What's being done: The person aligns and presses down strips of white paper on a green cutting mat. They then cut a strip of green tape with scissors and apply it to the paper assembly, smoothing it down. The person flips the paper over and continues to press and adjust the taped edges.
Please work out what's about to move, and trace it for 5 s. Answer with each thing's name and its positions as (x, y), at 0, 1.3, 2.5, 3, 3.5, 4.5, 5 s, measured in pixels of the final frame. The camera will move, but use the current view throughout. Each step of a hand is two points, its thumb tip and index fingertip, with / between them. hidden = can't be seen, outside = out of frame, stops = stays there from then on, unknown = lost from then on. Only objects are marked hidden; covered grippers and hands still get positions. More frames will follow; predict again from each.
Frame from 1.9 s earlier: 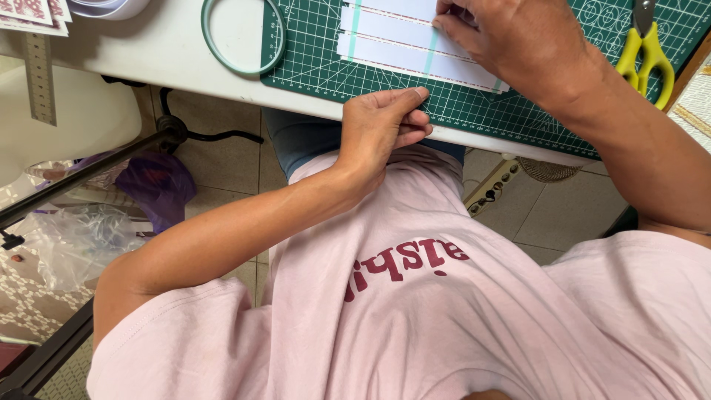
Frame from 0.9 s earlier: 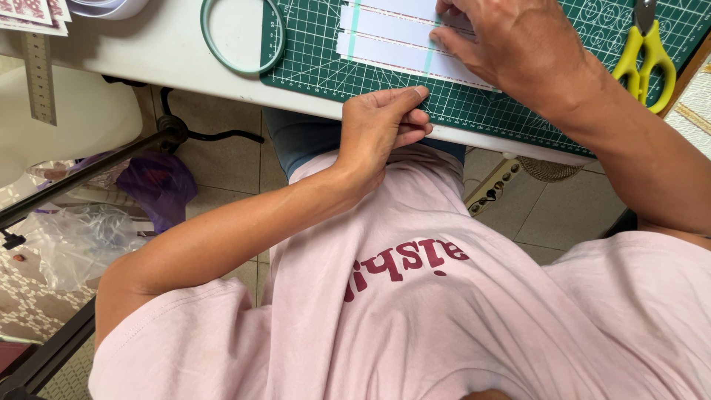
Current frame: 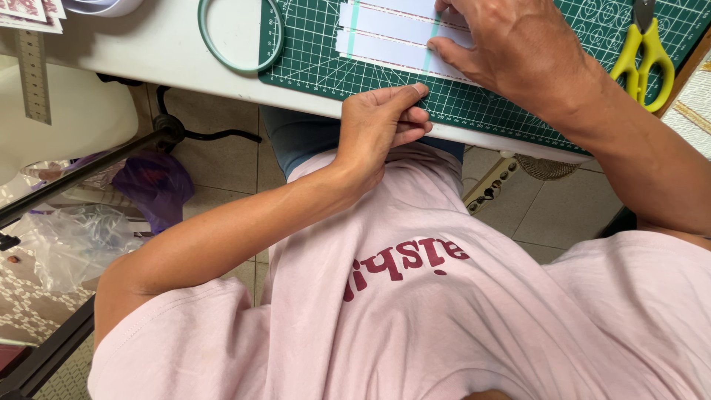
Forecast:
left hand: (421, 88)/(427, 95) (421, 89)/(427, 96) (403, 81)/(428, 89) (400, 75)/(422, 70) unknown
right hand: (437, 44)/(455, 14) (434, 45)/(443, 35) (438, 57)/(452, 32) (442, 50)/(455, 23) (451, 42)/(462, 15) (450, 102)/(462, 56) (455, 100)/(467, 59)

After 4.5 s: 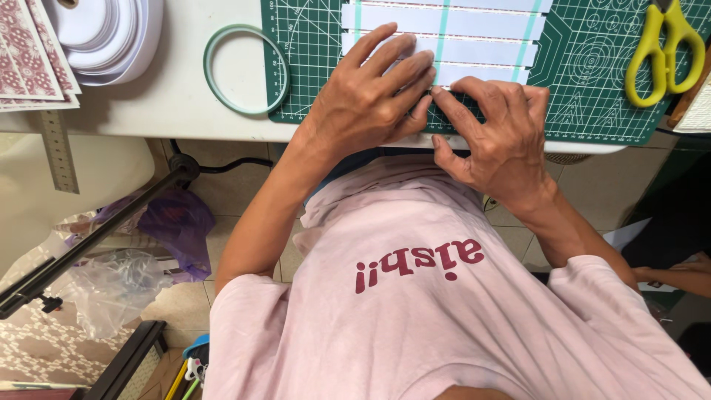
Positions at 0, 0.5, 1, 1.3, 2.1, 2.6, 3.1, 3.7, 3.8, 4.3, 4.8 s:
left hand: (421, 96)/(421, 71) (421, 97)/(422, 73) (418, 97)/(421, 73) (418, 98)/(421, 74) (443, 99)/(413, 14) (443, 99)/(414, 14) (441, 98)/(413, 16) (399, 61)/(394, 14) (350, 17)/outside outside/(298, 0) outside/(309, 3)
right hand: (435, 136)/(439, 94) (439, 134)/(444, 97) (436, 136)/(440, 97) (438, 135)/(440, 97) (459, 45)/(450, 7) (465, 39)/(452, 6) (486, 34)/(466, 7) (579, 17)/outside (566, 20)/outside (552, 13)/(572, 3) (543, 4)/outside

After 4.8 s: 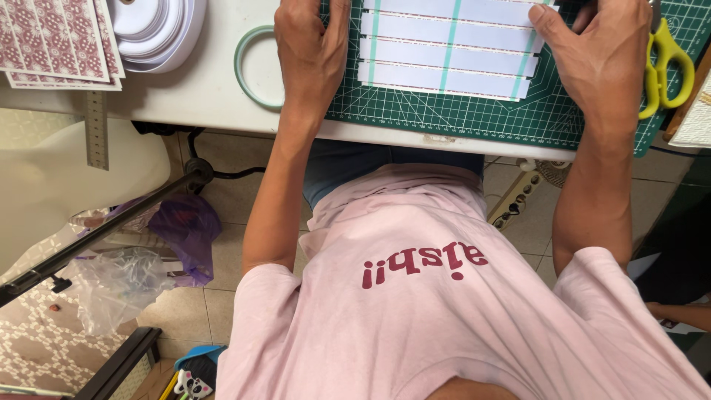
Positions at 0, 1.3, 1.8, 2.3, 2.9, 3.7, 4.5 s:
white paper sheet with strips and green tape: (450, 43) (444, 45) (450, 43) (456, 4) (421, 52) (439, 59) (427, 70)
left hand: outside/(338, 12) outside/(357, 1) (369, 10)/(357, 13) (348, 19)/outside (350, 89)/(349, 44) (515, 131)/(499, 50) (523, 147)/(483, 69)
right hand: (548, 21)/(565, 11) (531, 47)/(540, 17) (548, 47)/(554, 19) (555, 13)/(563, 14) (517, 117)/(515, 85) (556, 15)/(560, 16) (532, 29)/(533, 24)

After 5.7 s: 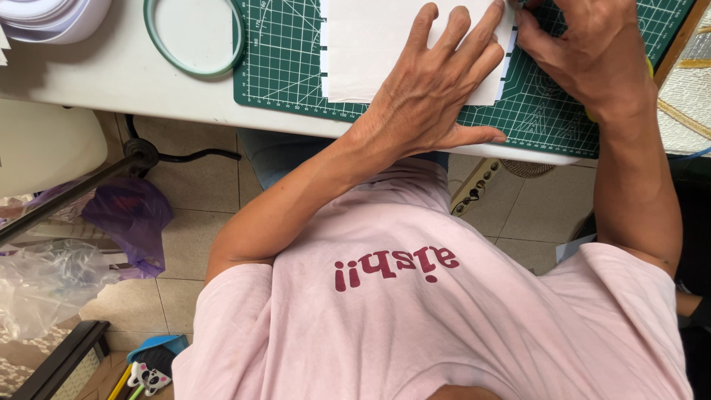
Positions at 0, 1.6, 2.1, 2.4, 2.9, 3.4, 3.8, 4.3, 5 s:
left hand: (510, 138)/(478, 51) (478, 56)/(492, 23) unknown
right hand: (528, 18)/(536, 5) (542, 100)/(530, 77) (509, 125)/(501, 102) (508, 112)/(511, 102) (510, 102)/(511, 97) (511, 99)/(512, 91) (507, 100)/(509, 91) (505, 87)/(532, 76) (498, 127)/(504, 98)

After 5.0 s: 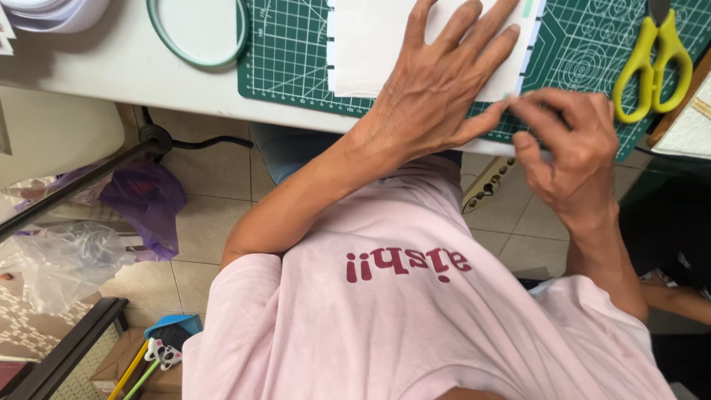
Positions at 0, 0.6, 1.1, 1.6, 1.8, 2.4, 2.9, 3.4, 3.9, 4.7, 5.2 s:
left hand: (500, 97)/(506, 25) (465, 105)/(428, 25) (470, 115)/(421, 25) (471, 116)/(424, 25) (470, 116)/(425, 24) (470, 117)/(426, 24) (470, 116)/(424, 22) (472, 115)/(422, 27) (475, 119)/(421, 30) (473, 137)/(416, 25) (454, 132)/(407, 31)
right hand: (504, 133)/(511, 103) (521, 42)/(513, 24) (488, 19)/(474, 13) outside/(475, 4) outside (465, 1)/outside (458, 10)/(456, 1) (469, 23)/(456, 18) (472, 34)/(454, 28) (484, 36)/(468, 28) (481, 50)/(450, 18)

